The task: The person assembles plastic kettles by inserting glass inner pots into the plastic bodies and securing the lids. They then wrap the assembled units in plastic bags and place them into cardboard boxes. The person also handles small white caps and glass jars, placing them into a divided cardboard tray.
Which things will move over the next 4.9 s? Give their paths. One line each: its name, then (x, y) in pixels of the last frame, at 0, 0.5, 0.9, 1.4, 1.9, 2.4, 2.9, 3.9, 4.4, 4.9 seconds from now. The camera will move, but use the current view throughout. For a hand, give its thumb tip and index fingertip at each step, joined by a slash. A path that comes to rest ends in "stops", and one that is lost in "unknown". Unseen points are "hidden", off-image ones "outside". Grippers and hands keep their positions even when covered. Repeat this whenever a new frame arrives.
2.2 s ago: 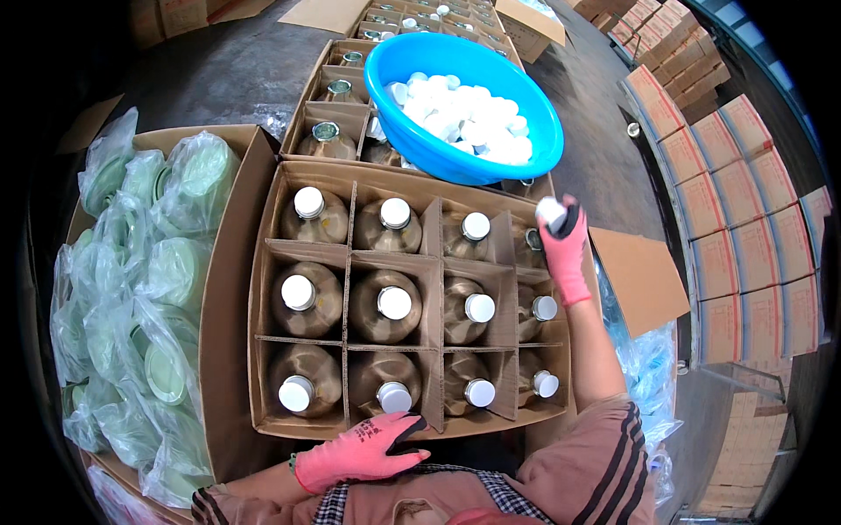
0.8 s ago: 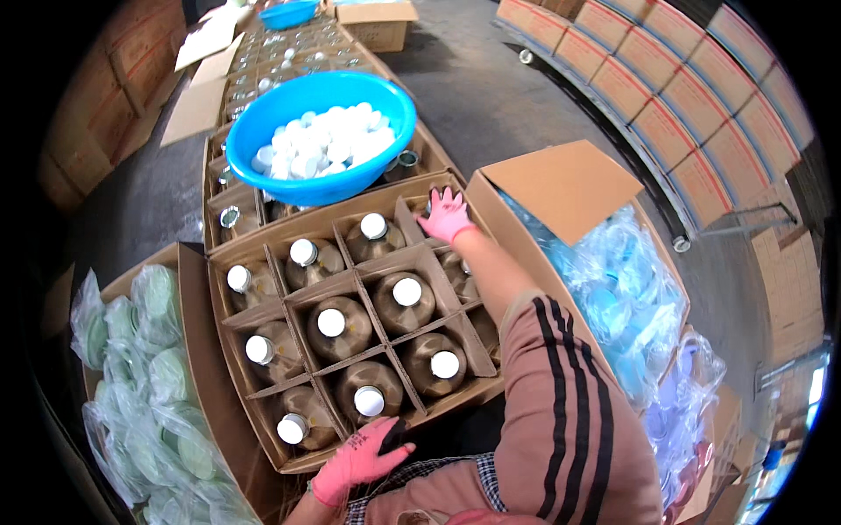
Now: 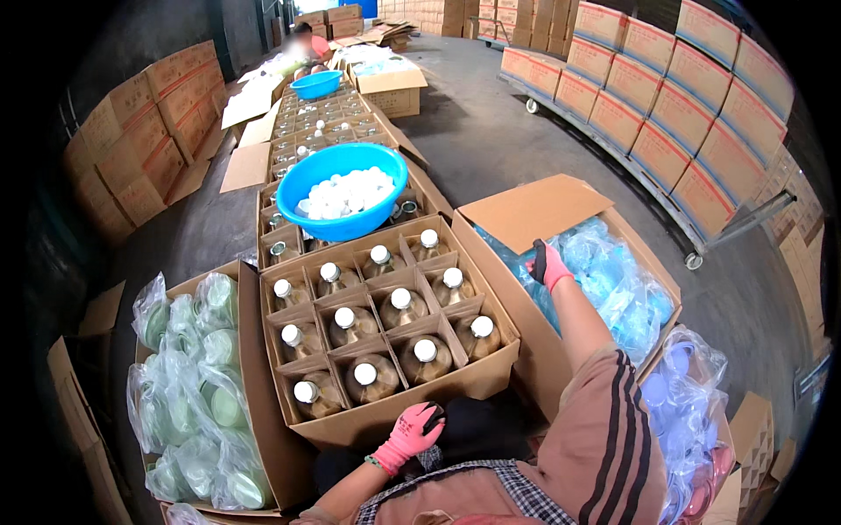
cardboard box flap: (534, 210) (507, 150) (478, 175) (483, 179) (499, 186) hidden hidden hidden hidden hidden
left hand: (441, 424)/(439, 412) (443, 428)/(438, 415) (425, 437)/(425, 421) (417, 444)/(421, 428) (414, 445)/(419, 429) (434, 417)/(431, 405) (408, 424)/(407, 414) (382, 427)/(379, 414) (387, 429)/(383, 416) (387, 436)/(383, 420)
right hand: (534, 238)/(531, 245) (455, 188)/(475, 158) (437, 200)/(449, 202) (449, 204)/(452, 205) (442, 208)/(446, 201) (531, 419)/(542, 391) (594, 500)/(618, 483) (691, 501)/(687, 507) (674, 498)/(689, 502) (650, 474)/(666, 466)

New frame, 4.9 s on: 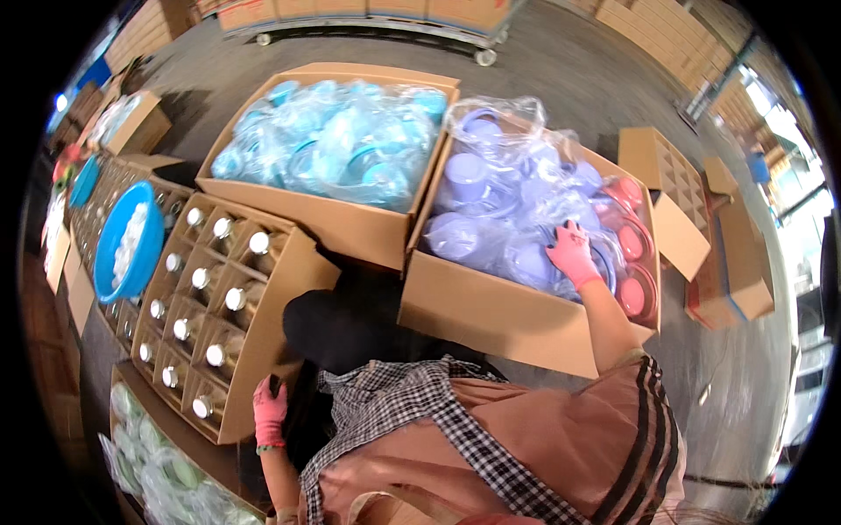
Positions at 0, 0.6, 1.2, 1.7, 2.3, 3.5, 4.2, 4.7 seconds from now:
purple plastic kettle body: (578, 260) (551, 223) (311, 195) (217, 366) (304, 381) (308, 362) (315, 379) (299, 356)
round purple kettle base lid: hidden hidden hidden hidden hidden (249, 467) (236, 476) (217, 442)
left hand: (283, 386)/(272, 377) (288, 376)/(274, 364) (262, 367)/(228, 348) (253, 485)/(202, 451) (239, 374)/(230, 350) (255, 369)/(228, 355) (272, 406)/(243, 394) (284, 440)/(261, 434)
right hand: (547, 248)/(560, 232) (549, 222)/(560, 204) (75, 131)/(118, 39) unknown

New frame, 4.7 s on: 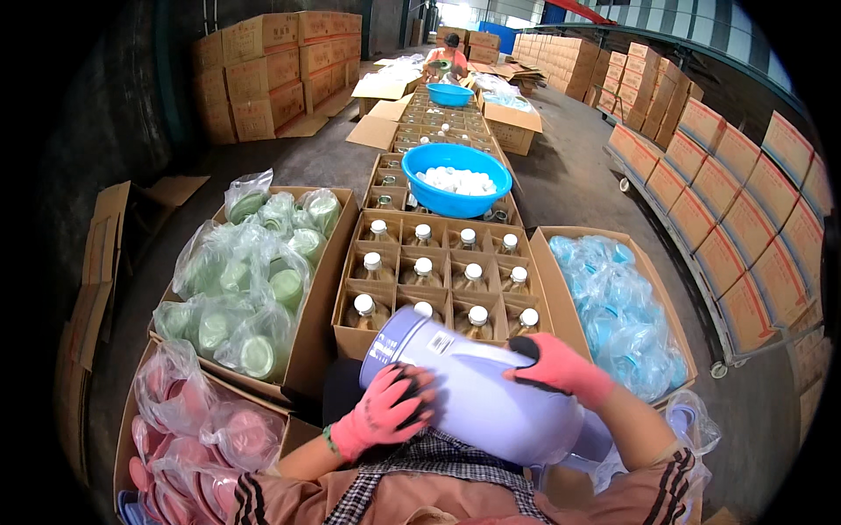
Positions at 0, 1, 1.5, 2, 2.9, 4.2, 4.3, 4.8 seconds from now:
purple plastic kettle body: (489, 398) (414, 386) (431, 381) stops
round purple kettle base lid: (390, 346) (428, 322) (443, 313) (450, 310) (429, 246) (356, 280) (340, 294) (273, 293)
silvery glass inner pot: (526, 325) (526, 325) (526, 325) (526, 325) (526, 325) (553, 262) (549, 236) (374, 227)
left hand: (423, 413)/(428, 392) (410, 404)/(396, 381) (424, 325)/(420, 288) (439, 341)/(450, 306) (414, 278)/(404, 267) (352, 294)/(360, 281) (348, 296)/(361, 284) (328, 257)/(332, 256)
right hand: (507, 378)/(510, 352) (419, 442)/(416, 423) (490, 302)/(492, 295) (501, 295)/(485, 303) (455, 268)/(467, 254) (591, 237)/(604, 221) (612, 211)/(621, 207) (449, 315)/(456, 265)

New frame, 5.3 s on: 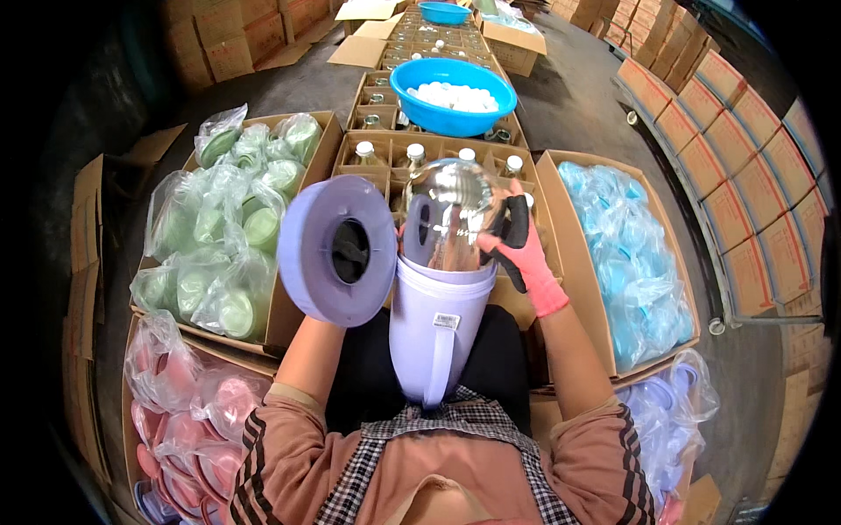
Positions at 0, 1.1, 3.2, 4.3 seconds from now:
round purple kettle base lid: (339, 249) (441, 260) (438, 263) (455, 291)
left hand: (359, 228)/(373, 221) (403, 276)/(399, 228) (400, 257)/(394, 235) (409, 251)/(433, 257)
right hand: (479, 236)/(505, 185) (491, 237)/(469, 230) (515, 217)/(492, 219) (453, 297)/(449, 282)

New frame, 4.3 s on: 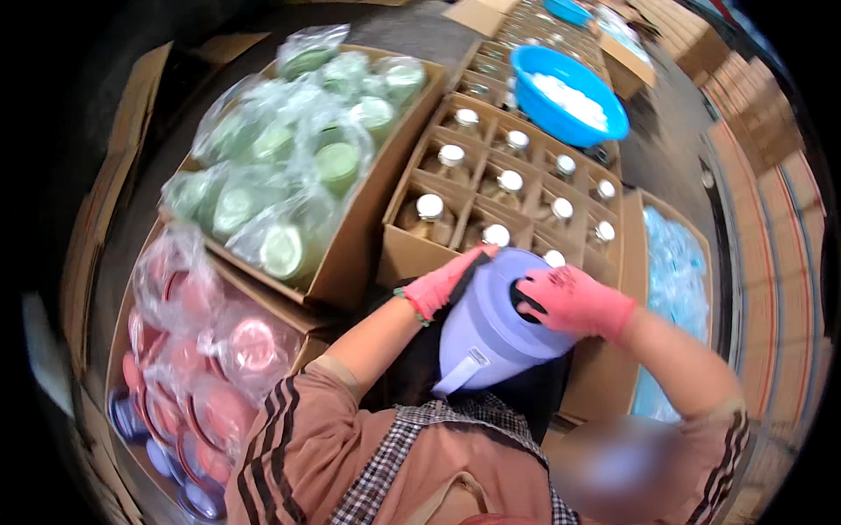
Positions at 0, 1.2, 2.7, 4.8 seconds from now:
purple plastic kettle body: (486, 344) (477, 322) (472, 333) (662, 346)
round purple kettle base lid: (526, 302) (491, 257) (487, 277) (727, 333)
clear plastic bag: hidden (605, 481) (512, 285) (670, 334)
left hand: (493, 244)/(512, 257) (445, 228)/(447, 211) (444, 400)/(438, 389) (686, 296)/(683, 282)
right hand: (528, 311)/(529, 294) (618, 473)/(618, 477) (510, 317)/(508, 307) outside

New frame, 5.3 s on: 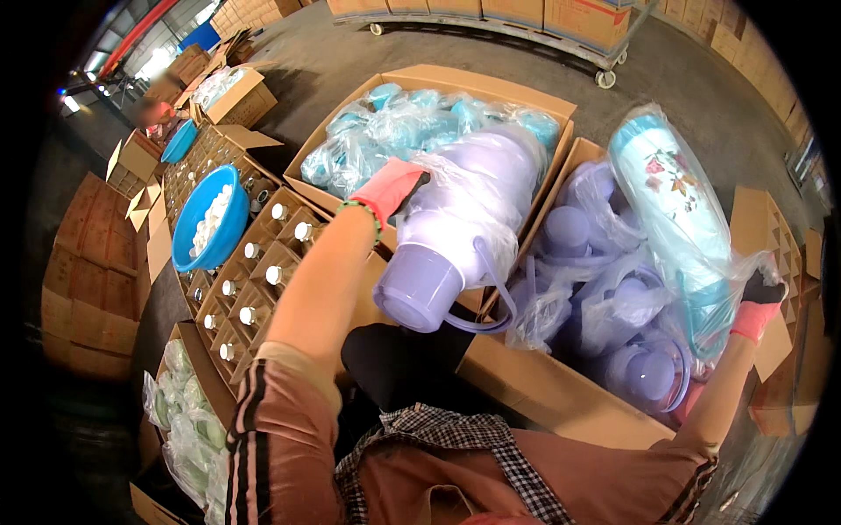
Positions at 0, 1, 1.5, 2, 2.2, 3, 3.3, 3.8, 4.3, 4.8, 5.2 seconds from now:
purple plastic kettle body: (463, 223) (437, 222) (442, 202) (475, 230) stops
clear plastic bag: (473, 197) (466, 201) (450, 223) (451, 220) (451, 220) hidden hidden hidden hidden hidden hidden
light blue floral kettle: (677, 223) (660, 211) (654, 221) (638, 215) (631, 221) (206, 456) outside (200, 464) (317, 359) (314, 377) (336, 374)
clear plastic bag: (686, 239) (666, 233) (661, 235) (645, 238) (647, 222) (201, 445) outside (172, 428) (213, 368) (318, 418) (355, 421)
left hand: (428, 179)/(426, 187) (433, 328)/(415, 313) (458, 157)/(446, 177) (416, 333)/(406, 300) (370, 371)/(363, 341) (239, 437)/(195, 404) (187, 471)/(147, 448) (196, 423)/(200, 416) (298, 451)/(298, 431) (318, 443)/(321, 417) (219, 455)/(229, 411)
right hand: (763, 262)/(765, 273) (732, 244)/(715, 244) (730, 245)/(709, 242) (719, 219)/(701, 224) (726, 100)/(702, 111) unknown

